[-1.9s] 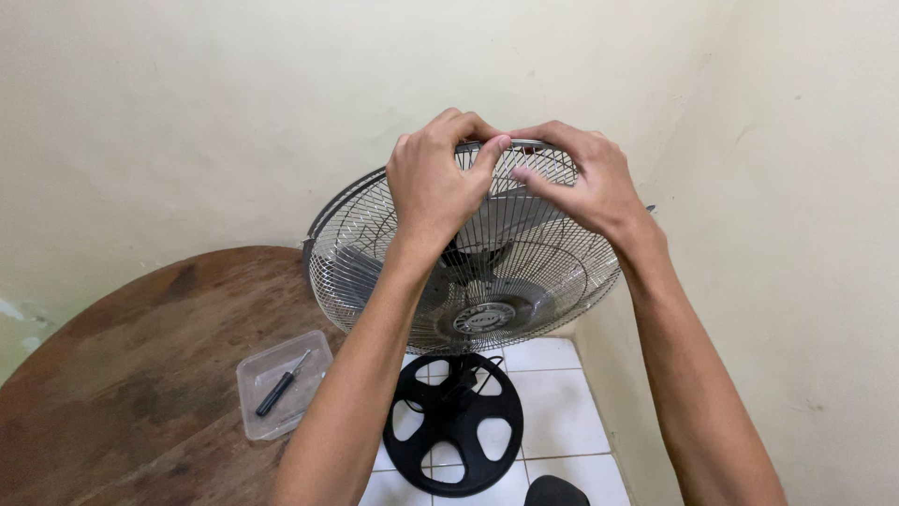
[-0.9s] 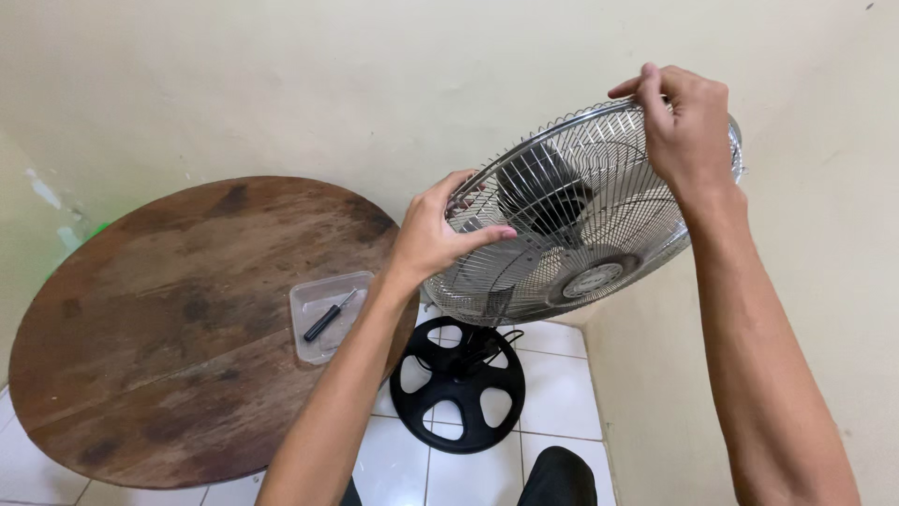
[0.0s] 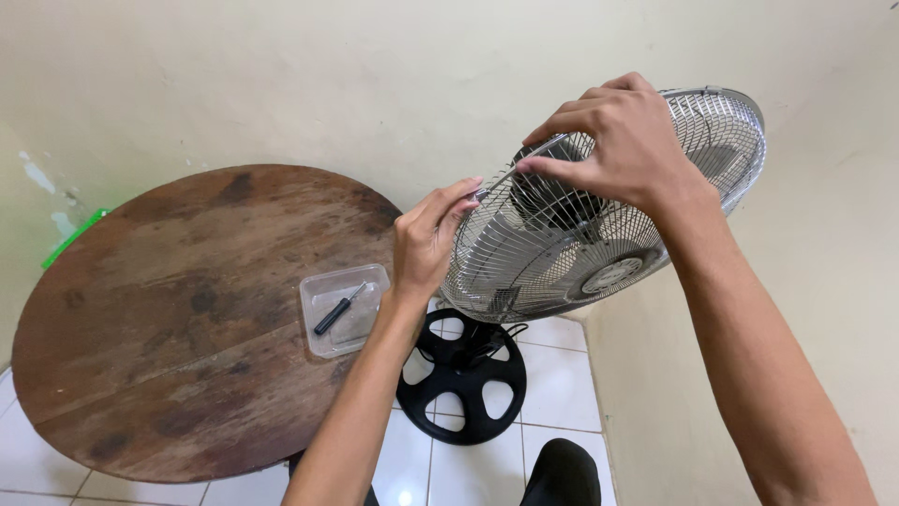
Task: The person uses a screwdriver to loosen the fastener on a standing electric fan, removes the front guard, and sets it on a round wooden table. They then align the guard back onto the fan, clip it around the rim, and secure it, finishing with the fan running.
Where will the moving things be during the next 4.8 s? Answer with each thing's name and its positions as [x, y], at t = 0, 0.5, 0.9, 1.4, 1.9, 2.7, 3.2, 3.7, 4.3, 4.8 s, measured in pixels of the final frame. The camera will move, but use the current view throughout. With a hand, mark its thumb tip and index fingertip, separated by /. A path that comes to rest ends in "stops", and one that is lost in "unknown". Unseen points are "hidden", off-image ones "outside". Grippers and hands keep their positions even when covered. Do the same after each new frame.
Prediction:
standing electric fan with round wire guard: [598, 216] [608, 217] [602, 218] [608, 221] [612, 227] [614, 232] [631, 228] [641, 215] [611, 214] [608, 211]
left hand: [471, 202]/[476, 178] [464, 198]/[475, 172] [462, 194]/[470, 167] [467, 203]/[470, 171] [520, 240]/[455, 158] [702, 126]/[697, 95] [724, 108]/[698, 107] [804, 158]/[766, 147] [816, 172]/[775, 160] [814, 167]/[780, 156]
right hand: [517, 176]/[537, 148] [502, 168]/[532, 139] [549, 242]/[512, 129] [541, 238]/[520, 140] [514, 211]/[516, 127] [757, 107]/[721, 134] [804, 159]/[765, 162] [864, 207]/[798, 189] [849, 153]/[756, 145] [871, 164]/[787, 152]

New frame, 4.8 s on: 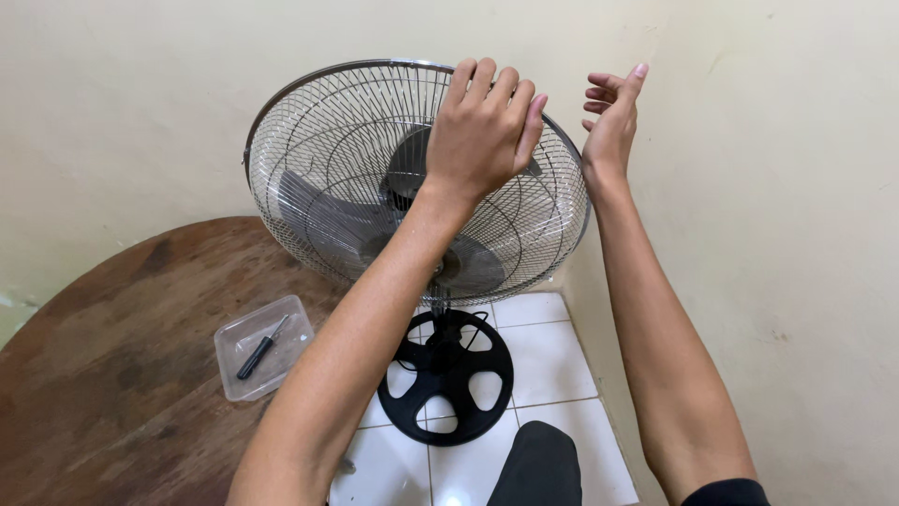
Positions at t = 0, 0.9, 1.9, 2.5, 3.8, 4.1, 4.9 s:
standing electric fan with round wire guard: [419, 193] [429, 188] [416, 194] [417, 193] [421, 208] [440, 201] [438, 188]
left hand: [538, 100]/[516, 97] [526, 91]/[513, 93] [528, 99]/[510, 100] [534, 105]/[519, 99] [282, 119]/[312, 99] [277, 203]/[312, 197] [284, 250]/[324, 228]
right hand: [642, 75]/[588, 85] [613, 252]/[561, 246] [643, 76]/[608, 62] [564, 70]/[545, 61] [337, 74]/[369, 97] [403, 58]/[400, 91] [415, 38]/[405, 72]

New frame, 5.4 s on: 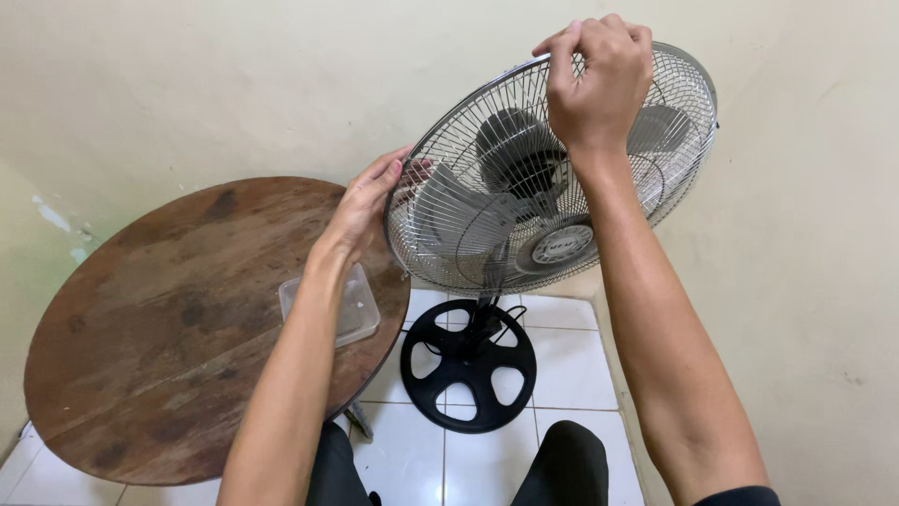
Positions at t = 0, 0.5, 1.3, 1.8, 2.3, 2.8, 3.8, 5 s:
standing electric fan with round wire guard: [552, 179] [536, 181] [528, 176] [538, 179] [534, 165] [562, 157] [551, 161] [539, 173]
left hand: [399, 161]/[413, 149] [447, 53]/[452, 66] [638, 35]/[619, 43] [618, 37]/[604, 49] [711, 118]/[693, 101] [706, 117]/[686, 110] [706, 123]/[688, 113] [516, 15]/[513, 21]
right hand: [575, 30]/[542, 55] [511, 53]/[514, 33] [700, 78]/[664, 75] [711, 152]/[666, 131] [696, 157]/[661, 142] [715, 264]/[667, 236] [772, 171]/[714, 154] [629, 25]/[614, 43]

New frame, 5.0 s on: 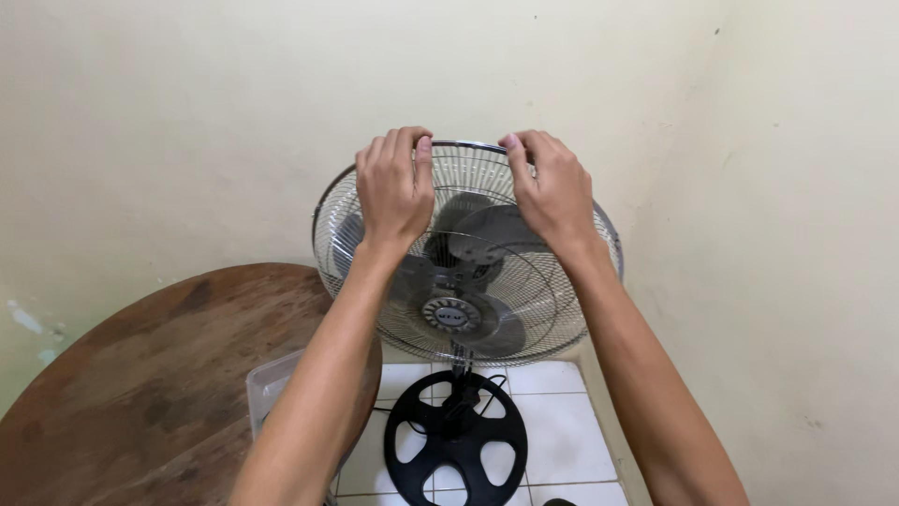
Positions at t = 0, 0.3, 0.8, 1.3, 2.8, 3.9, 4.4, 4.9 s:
standing electric fan with round wire guard: [464, 261] [454, 260] [454, 265] [441, 252] [460, 242] [452, 247] [475, 257] [466, 260]
left hand: [422, 137]/[425, 139] [324, 173]/[343, 162] [295, 245]/[340, 256] [322, 259]/[364, 262] [304, 303]/[343, 282] [315, 231]/[350, 228] [382, 200]/[378, 176] [565, 184]/[565, 151]
right hand: [514, 140]/[512, 150] [467, 127]/[475, 145] [474, 131]/[481, 159] [338, 179]/[367, 197] [335, 172]/[360, 192] [337, 177]/[356, 187] [473, 189]/[486, 140] [552, 224]/[601, 179]

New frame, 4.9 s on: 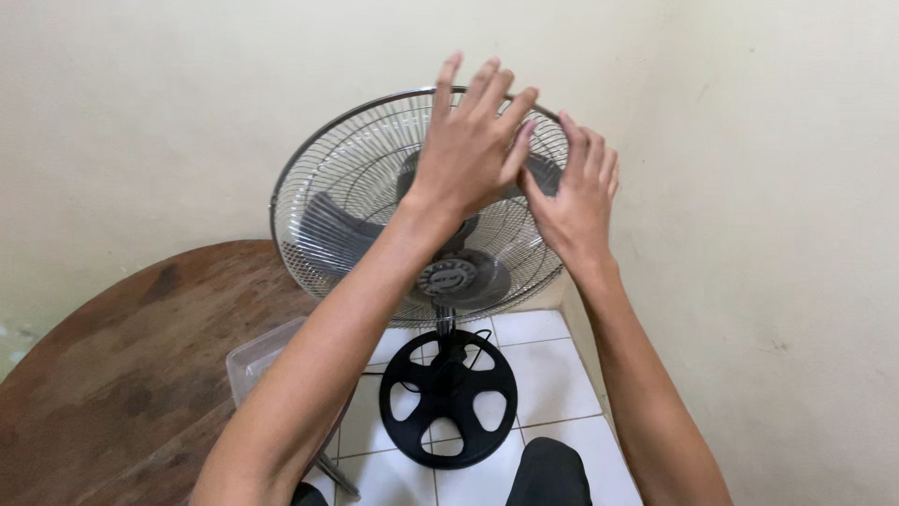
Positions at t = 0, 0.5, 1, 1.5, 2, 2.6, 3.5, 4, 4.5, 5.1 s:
standing electric fan with round wire guard: [435, 215] [428, 204] [426, 200] [426, 200] [428, 203] [431, 208] [420, 219] [435, 221] [425, 212] [418, 210]
left hand: [529, 125]/[528, 89] [554, 117]/[521, 137] [558, 117]/[521, 141] [569, 130]/[533, 139] [571, 127]/[539, 142] [558, 113]/[548, 107] [341, 113]/[324, 84] [255, 159]/[280, 149] [258, 216]/[258, 193] [273, 275]/[303, 276]
right hand: [519, 169]/[566, 119] [580, 176]/[551, 164] [634, 233]/[576, 219] [600, 267]/[570, 244] [617, 236]/[579, 216] [582, 191]/[551, 168] [419, 146]/[407, 112] [315, 130]/[336, 129] [303, 133]/[316, 131] [336, 129]/[339, 130]

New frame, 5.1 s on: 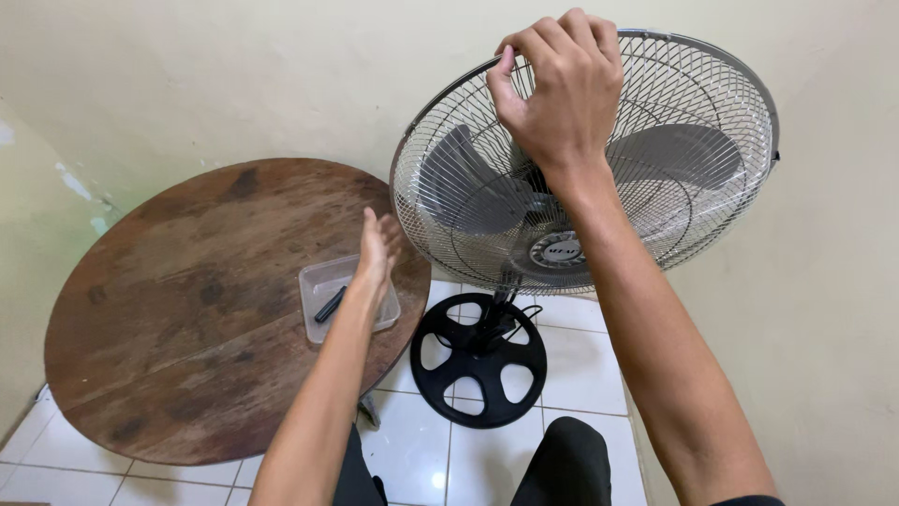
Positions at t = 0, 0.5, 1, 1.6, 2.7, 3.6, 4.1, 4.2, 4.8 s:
standing electric fan with round wire guard: [579, 174] [586, 174] [599, 176] [581, 183] [588, 174] [601, 166] [569, 163] [593, 162] [553, 159]
left hand: [368, 207]/[389, 213] [389, 227]/[412, 238] [457, 110]/[437, 78] [509, 96]/[477, 43] [711, 80]/[729, 23] [751, 44]/[716, 54] [797, 143]/[749, 142] [803, 140]/[752, 146] [812, 139]/[760, 150]
right hand: [515, 55]/[514, 57] [520, 58]/[519, 61] [520, 57]/[518, 32] [587, 336]/[609, 306] [885, 157]/outside [809, 179]/[745, 150] [817, 195]/[750, 171] [819, 238]/[755, 204] [722, 262]/[682, 217]

